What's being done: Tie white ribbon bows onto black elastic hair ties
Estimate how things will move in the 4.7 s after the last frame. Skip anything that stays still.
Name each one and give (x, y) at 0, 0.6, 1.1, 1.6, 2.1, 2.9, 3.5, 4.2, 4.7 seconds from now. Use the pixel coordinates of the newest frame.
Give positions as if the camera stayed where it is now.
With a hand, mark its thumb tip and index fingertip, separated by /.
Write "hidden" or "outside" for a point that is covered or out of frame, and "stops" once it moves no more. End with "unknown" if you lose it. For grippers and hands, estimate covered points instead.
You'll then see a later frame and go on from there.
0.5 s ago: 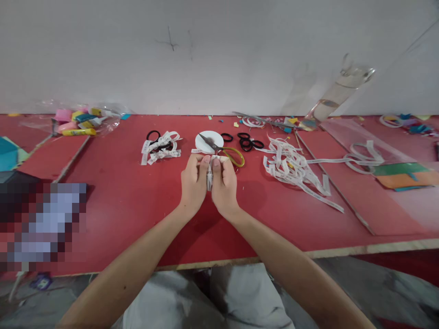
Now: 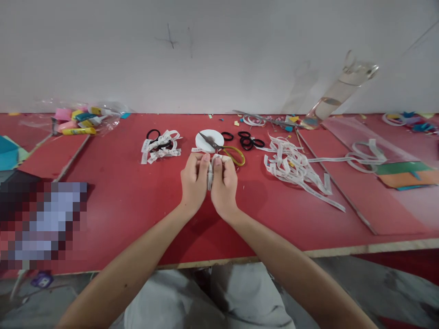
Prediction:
white ribbon bow: (210, 171) (210, 171) (210, 172) (210, 173) (210, 172) (217, 160) (213, 160) (213, 162) (212, 167)
left hand: (206, 156)/(207, 164) (205, 154)/(207, 163) (208, 154)/(208, 165) (206, 154)/(207, 165) (203, 152)/(205, 164) (216, 164)/(216, 164) (213, 166)/(214, 159) (211, 161)/(209, 154) (210, 158)/(211, 166)
right hand: (217, 159)/(213, 166) (219, 159)/(214, 166) (218, 159)/(214, 166) (217, 162)/(214, 167) (220, 160)/(213, 167) (223, 156)/(219, 158) (220, 156)/(215, 158) (217, 155)/(216, 154) (216, 159)/(213, 160)

